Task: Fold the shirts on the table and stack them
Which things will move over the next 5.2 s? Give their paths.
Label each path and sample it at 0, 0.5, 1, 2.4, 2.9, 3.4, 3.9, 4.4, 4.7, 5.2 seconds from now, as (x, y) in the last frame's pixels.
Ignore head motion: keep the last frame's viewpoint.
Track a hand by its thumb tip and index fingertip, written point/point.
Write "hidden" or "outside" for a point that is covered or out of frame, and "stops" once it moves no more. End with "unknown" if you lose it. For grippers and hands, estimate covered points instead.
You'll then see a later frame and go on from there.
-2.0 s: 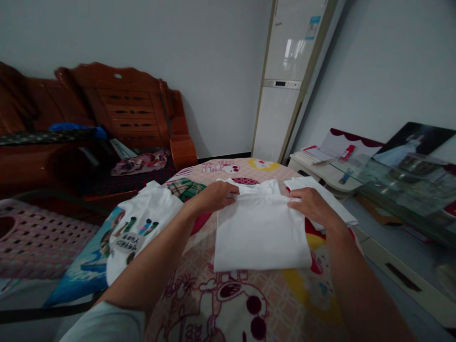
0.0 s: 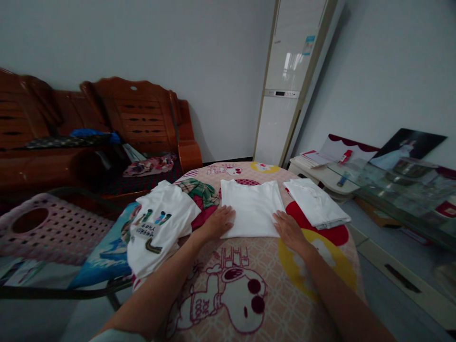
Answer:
plain white T-shirt: (252, 209) (255, 210) (254, 214) (253, 218) stops
left hand: (230, 224)/(235, 213) (226, 194)/(221, 187) (231, 185)/(229, 184) (227, 224)/(239, 209) (228, 215)/(241, 206) (229, 221)/(239, 217) (237, 220)/(236, 223) (256, 218)/(259, 205) (257, 227)/(263, 211) (256, 228)/(264, 214)
right hand: (276, 223)/(272, 215) (280, 203)/(278, 202) (271, 186)/(274, 185) (271, 220)/(266, 209) (272, 211)/(267, 209) (276, 220)/(268, 215) (278, 217)/(273, 220) (266, 209)/(261, 201) (265, 215)/(262, 204) (264, 217)/(262, 207)

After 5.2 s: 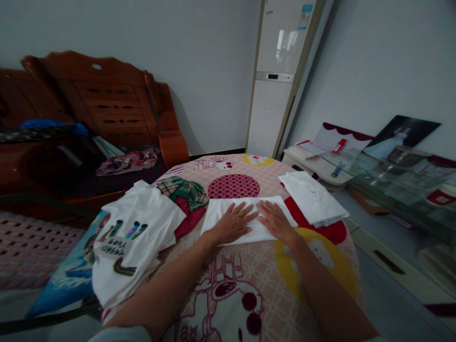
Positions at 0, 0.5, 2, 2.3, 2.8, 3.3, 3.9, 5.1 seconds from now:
right hand: (258, 217)/(256, 205) (258, 217)/(256, 205) (258, 217)/(256, 206) (258, 217)/(256, 206) (258, 217)/(256, 206) (258, 217)/(255, 205) (279, 202)/(274, 198) (277, 205)/(278, 201)

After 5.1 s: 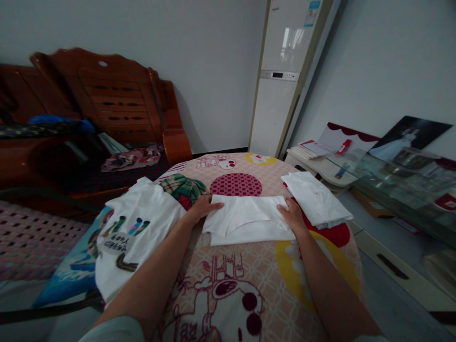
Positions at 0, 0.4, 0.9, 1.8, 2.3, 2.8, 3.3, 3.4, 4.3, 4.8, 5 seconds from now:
plain white T-shirt: (250, 219) (250, 219) (250, 219) (249, 219) (250, 218) (266, 204) (321, 187) (323, 188) (323, 196) (318, 195) (319, 196)
left hand: (224, 205)/(221, 205) (223, 205)/(220, 205) (223, 205)/(220, 205) (224, 205)/(220, 205) (222, 210)/(222, 209) (239, 185)/(239, 185) (303, 155)/(306, 151) unknown
right hand: (278, 205)/(280, 201) (278, 203)/(281, 196) (275, 203)/(281, 197) (277, 203)/(280, 202) (278, 206)/(278, 204) (296, 204)/(296, 188) (349, 200)/(344, 195) (345, 205)/(342, 200) (302, 200)/(299, 202) (317, 203)/(318, 196) (313, 204)/(312, 198)

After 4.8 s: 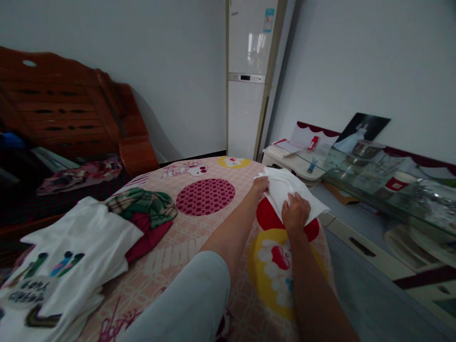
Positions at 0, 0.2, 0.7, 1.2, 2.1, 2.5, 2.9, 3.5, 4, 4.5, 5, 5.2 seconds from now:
white T-shirt with colorful print: (64, 266) (64, 266) (64, 266) (64, 266) (75, 255) (155, 241) (158, 240) (204, 215) stops
left hand: (270, 183)/(271, 176) (268, 186)/(265, 177) (237, 206)/(240, 198) (166, 213)/(167, 200) (168, 202)/(173, 195) (214, 222)/(220, 215) (208, 219)/(213, 211) (196, 215)/(198, 206) (190, 213)/(189, 207) (190, 213)/(190, 207) (197, 215)/(192, 204) (200, 216)/(193, 204)
right hand: (288, 201)/(288, 194) (285, 203)/(284, 196) (259, 210)/(256, 204) (227, 220)/(226, 210) (224, 213)/(222, 209) (220, 213)/(216, 208) (215, 224)/(210, 221) (252, 198)/(251, 198) (234, 204)/(235, 197) (208, 235)/(200, 224) (213, 231)/(203, 231) (213, 231)/(204, 232)

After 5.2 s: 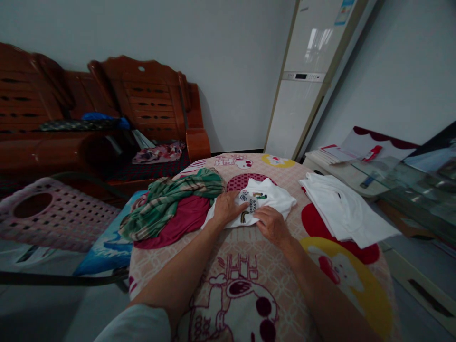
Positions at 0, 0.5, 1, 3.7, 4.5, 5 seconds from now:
white T-shirt with colorful print: (254, 203) (254, 203) (253, 204) (263, 256) (275, 249) (274, 250)
left hand: (247, 204)/(241, 192) (244, 201)/(241, 193) (231, 194)/(228, 193) (224, 189)/(223, 195) (232, 184)/(232, 181) (262, 189)/(251, 181)
right hand: (258, 220)/(251, 219) (257, 221)/(250, 216) (262, 219)/(253, 208) (263, 231)/(259, 223) (288, 200)/(287, 202) (283, 203)/(283, 204)

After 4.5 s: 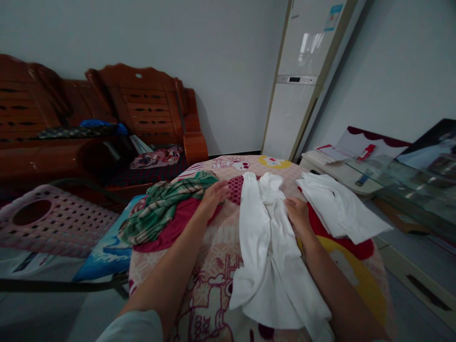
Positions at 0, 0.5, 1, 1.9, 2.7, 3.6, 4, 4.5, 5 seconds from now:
left hand: (229, 186)/(229, 183) (259, 190)/(248, 182) (226, 195)/(228, 188) (232, 197)/(226, 200) (240, 197)/(234, 186) (198, 189)/(200, 187) (196, 188)/(200, 186) (230, 193)/(228, 197) (228, 199)/(228, 186)
right hand: (285, 200)/(284, 202) (279, 203)/(280, 205) (285, 205)/(282, 208) (305, 201)/(302, 207) (296, 202)/(295, 205) (314, 201)/(311, 203) (318, 206)/(320, 202) (300, 195)/(296, 204) (286, 202)/(287, 202)

